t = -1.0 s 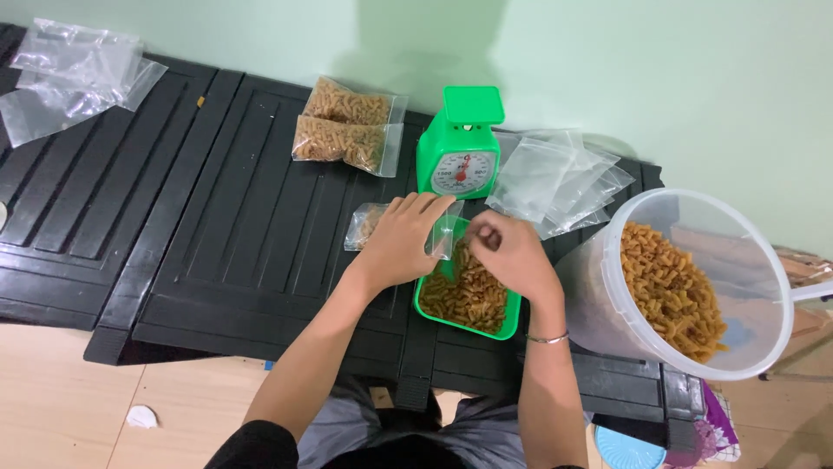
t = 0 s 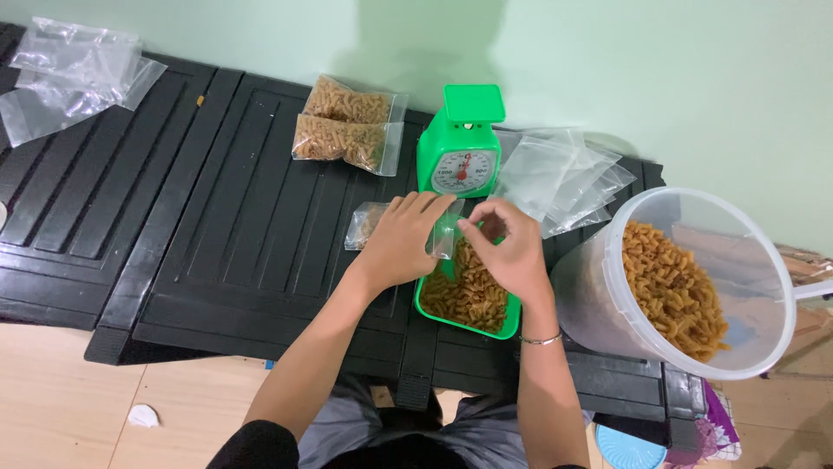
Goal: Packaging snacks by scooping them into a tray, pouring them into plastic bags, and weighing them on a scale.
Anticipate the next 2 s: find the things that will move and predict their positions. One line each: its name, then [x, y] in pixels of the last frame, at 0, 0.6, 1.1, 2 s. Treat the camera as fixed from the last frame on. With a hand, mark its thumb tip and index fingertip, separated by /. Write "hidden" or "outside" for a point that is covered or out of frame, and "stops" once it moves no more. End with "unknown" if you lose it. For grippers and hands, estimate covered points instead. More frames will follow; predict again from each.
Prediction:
pinch of brown snack pieces: hidden [460, 260] [478, 237] hidden
right hand: [464, 219]/[470, 219] [448, 271]/[454, 269] [459, 232]/[452, 223] [471, 215]/[463, 218]

